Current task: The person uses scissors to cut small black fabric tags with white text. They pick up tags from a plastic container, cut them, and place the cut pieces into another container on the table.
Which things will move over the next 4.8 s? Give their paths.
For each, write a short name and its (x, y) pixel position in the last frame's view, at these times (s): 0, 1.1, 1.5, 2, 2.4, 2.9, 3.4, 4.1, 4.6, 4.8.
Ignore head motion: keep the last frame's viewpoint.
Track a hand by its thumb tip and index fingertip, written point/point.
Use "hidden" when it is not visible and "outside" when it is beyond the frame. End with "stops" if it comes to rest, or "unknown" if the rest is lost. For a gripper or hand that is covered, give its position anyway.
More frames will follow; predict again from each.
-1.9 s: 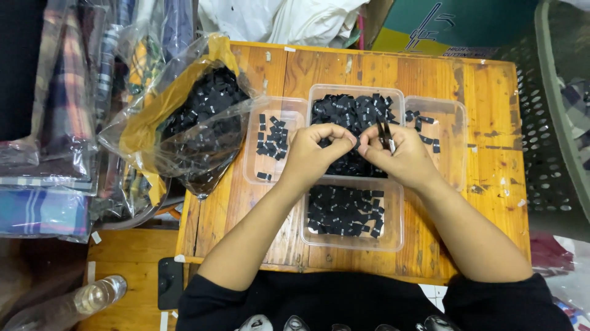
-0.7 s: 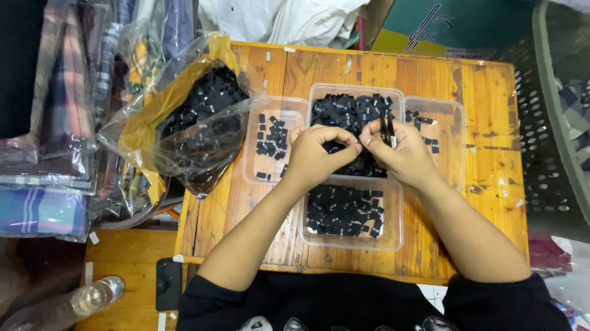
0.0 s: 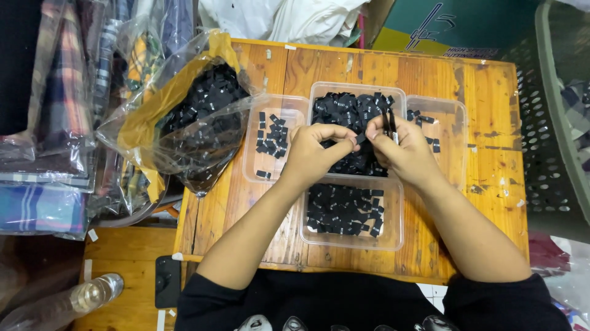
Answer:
small black thread snips: (389, 125) (367, 138) stops
right hand: (369, 132)/(365, 132) (372, 129)/(360, 158) (369, 126)/(366, 158) (369, 125)/(366, 158) (370, 124)/(368, 156) stops

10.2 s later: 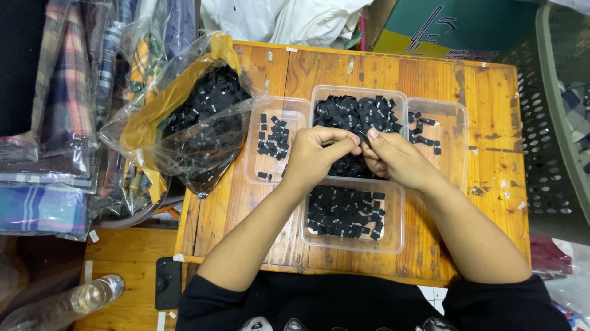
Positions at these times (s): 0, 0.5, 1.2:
small black thread snips: (368, 142) (381, 137) (394, 125)
right hand: (370, 127)/(375, 161) (384, 118)/(369, 150) (369, 136)/(370, 139)

